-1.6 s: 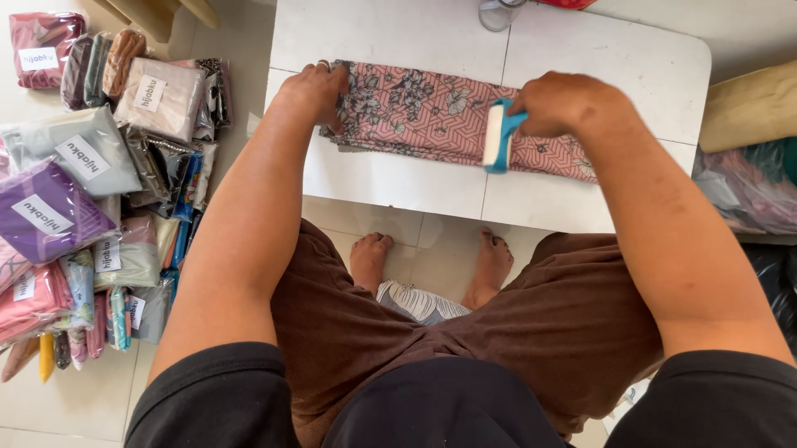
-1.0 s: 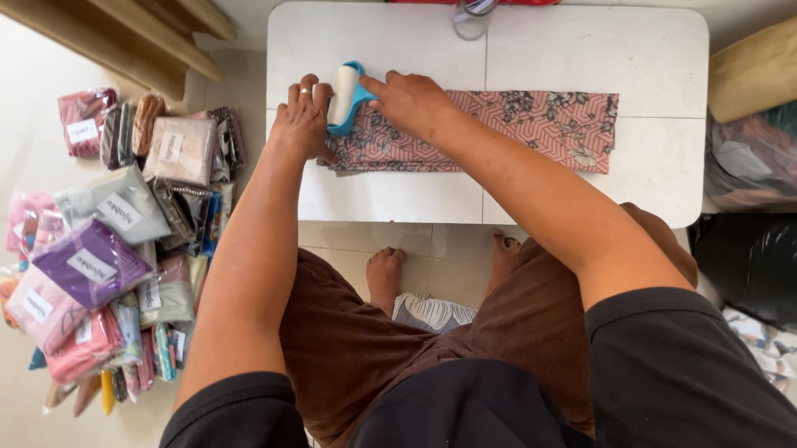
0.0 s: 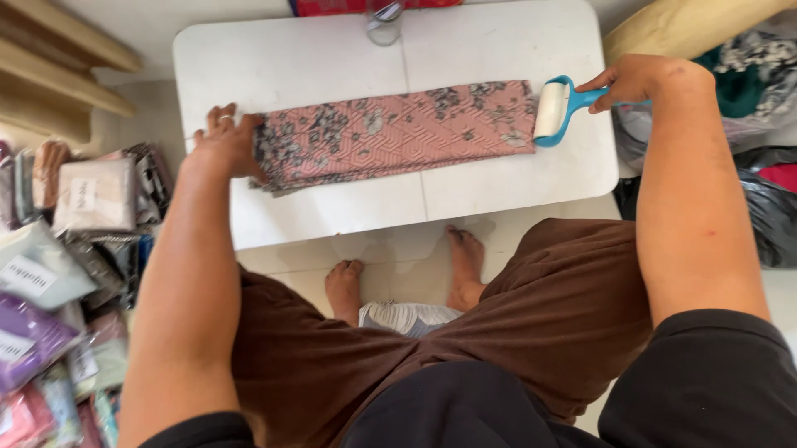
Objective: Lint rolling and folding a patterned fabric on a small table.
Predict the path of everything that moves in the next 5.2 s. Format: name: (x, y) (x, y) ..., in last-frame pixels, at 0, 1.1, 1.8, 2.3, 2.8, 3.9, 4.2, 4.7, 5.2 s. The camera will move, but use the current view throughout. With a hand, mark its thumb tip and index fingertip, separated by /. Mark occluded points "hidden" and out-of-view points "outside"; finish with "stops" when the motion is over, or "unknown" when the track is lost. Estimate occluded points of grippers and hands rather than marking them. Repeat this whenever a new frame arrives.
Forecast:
pink patterned floral fabric: (394, 134) (394, 134) (402, 98) (387, 132) (391, 140) (392, 138) stops
blue lint roller: (559, 108) outside outside hidden hidden hidden hidden hidden hidden
left hand: (263, 188)/(251, 119) (284, 137)/(289, 105) (253, 112)/(252, 94) (280, 192)/(274, 176) (262, 151)/(266, 116) (261, 148)/(263, 136) (216, 122)/(231, 85) (271, 136)/(266, 118) (264, 122)/(269, 119)
right hand: (596, 114)/(586, 92) outside (537, 80)/(532, 67) (518, 160)/(513, 153) (504, 134)/(500, 113) (508, 134)/(504, 118) (506, 123)/(503, 113) stops

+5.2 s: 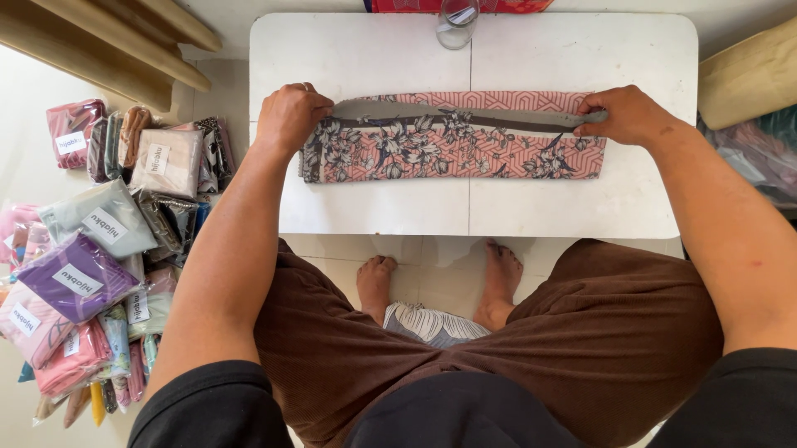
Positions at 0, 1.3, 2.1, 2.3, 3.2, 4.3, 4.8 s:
pink patterned floral fabric: (455, 137) (451, 138) (453, 137) (452, 137) (445, 134) (434, 134) (434, 134)
left hand: (324, 107)/(329, 105) (309, 102)/(310, 98) (318, 112)/(311, 106) (310, 110)/(305, 113) (299, 106)/(290, 117) (343, 147)/(336, 116) (344, 156)/(354, 120)
right hand: (577, 137)/(582, 124) (585, 131)/(585, 119) (588, 132)/(587, 119) (589, 127)/(588, 113) (590, 100)/(595, 96) outside outside

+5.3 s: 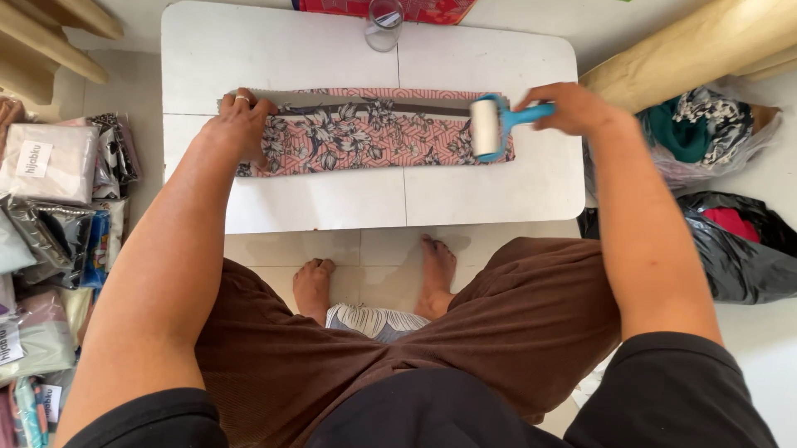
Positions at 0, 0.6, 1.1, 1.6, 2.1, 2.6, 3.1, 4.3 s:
blue lint roller: (497, 126) (469, 126) (285, 129) (289, 126) (470, 121) (463, 105) (288, 156) (514, 111)
left hand: (262, 173)/(269, 108) (268, 148)/(266, 104) (260, 121)/(231, 62) (218, 135)/(227, 119) (240, 166)/(242, 116) (273, 174)/(277, 122) (235, 115)/(262, 105) (250, 170)/(256, 109)
right hand: (537, 128)/(520, 111) (514, 126)/(493, 109) (321, 128)/(299, 114) (325, 124)/(306, 110) (512, 127)/(495, 107) (509, 118)/(490, 94) (323, 159)/(305, 142) (557, 125)/(539, 104)

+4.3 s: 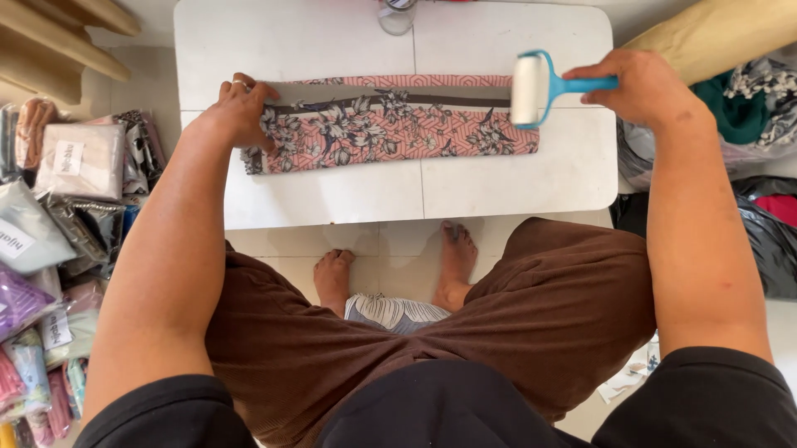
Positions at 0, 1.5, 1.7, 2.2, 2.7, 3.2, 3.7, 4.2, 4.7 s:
blue lint roller: (542, 88) (508, 94) (556, 100) (439, 123) (261, 119) (446, 113) (566, 110) (529, 75) (443, 141)
left hand: (268, 159)/(272, 96) (280, 162)/(277, 119) (279, 159)/(273, 118) (292, 118)/(277, 82) (264, 118)/(250, 88) (284, 154)/(303, 131) (298, 148)/(292, 127) (295, 160)/(295, 120) (281, 143)/(267, 106)
right hand: (589, 103)/(569, 80) (552, 104)/(538, 78) (603, 112)/(586, 87) (477, 123)/(456, 104) (306, 116)/(276, 98) (494, 117)/(466, 94) (597, 128)/(599, 104) (551, 95)/(563, 75) (481, 144)/(466, 125)

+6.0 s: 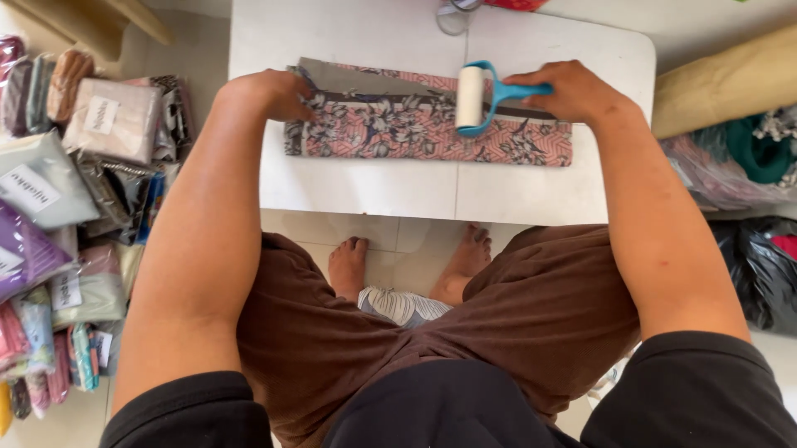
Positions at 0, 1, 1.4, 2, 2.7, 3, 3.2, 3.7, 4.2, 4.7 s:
pink patterned floral fabric: (430, 117) (430, 117) (430, 117) (433, 135) (436, 126) (437, 128) (445, 124) (440, 132) (443, 131) (449, 133)
left hand: (313, 123)/(308, 100) (323, 110)/(326, 70) (310, 106)/(324, 78) (312, 102)/(314, 70) (418, 126)/(441, 72) (507, 155)/(530, 122) (508, 148)/(520, 111) (519, 119)/(524, 105) (534, 137)/(535, 107) (426, 147)/(425, 122)
right hand: (527, 106)/(506, 84) outside (593, 55)/(609, 54) (558, 143)/(581, 103) (567, 154)/(562, 141) (582, 150)/(574, 138) (582, 153)/(579, 141) (571, 154)/(560, 140) (574, 164)/(562, 158) (576, 151)/(567, 143)

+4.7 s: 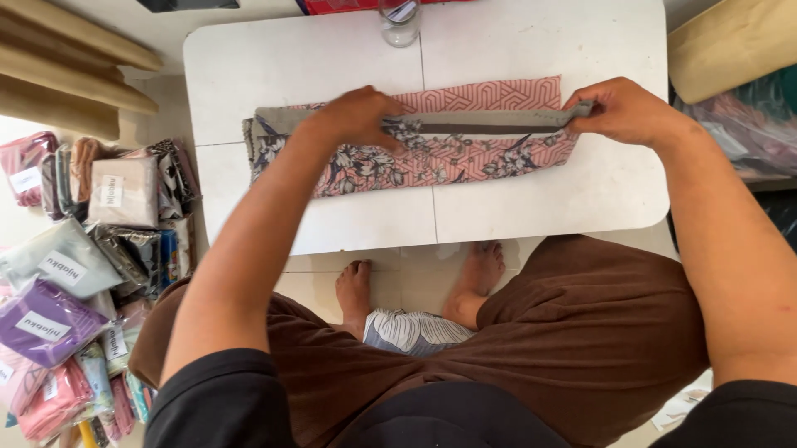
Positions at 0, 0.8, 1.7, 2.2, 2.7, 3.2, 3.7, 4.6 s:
pink patterned floral fabric: (411, 141) (431, 136) (421, 133) (432, 122) (405, 132) (358, 136) (355, 139) (446, 115)
left hand: (399, 156)/(400, 127) (283, 127)/(280, 128) (350, 139)/(361, 107) (474, 119)/(438, 76) (519, 131)/(465, 82) (311, 163)/(315, 146) (291, 171)/(235, 156) (409, 149)/(401, 104)
right hand: (574, 131)/(563, 123) (583, 97)/(580, 85) (564, 90)/(571, 84) (590, 76)/(596, 55) (492, 78)/(511, 46) (453, 80)/(456, 61) (416, 125)/(423, 74) (487, 134)/(477, 87)

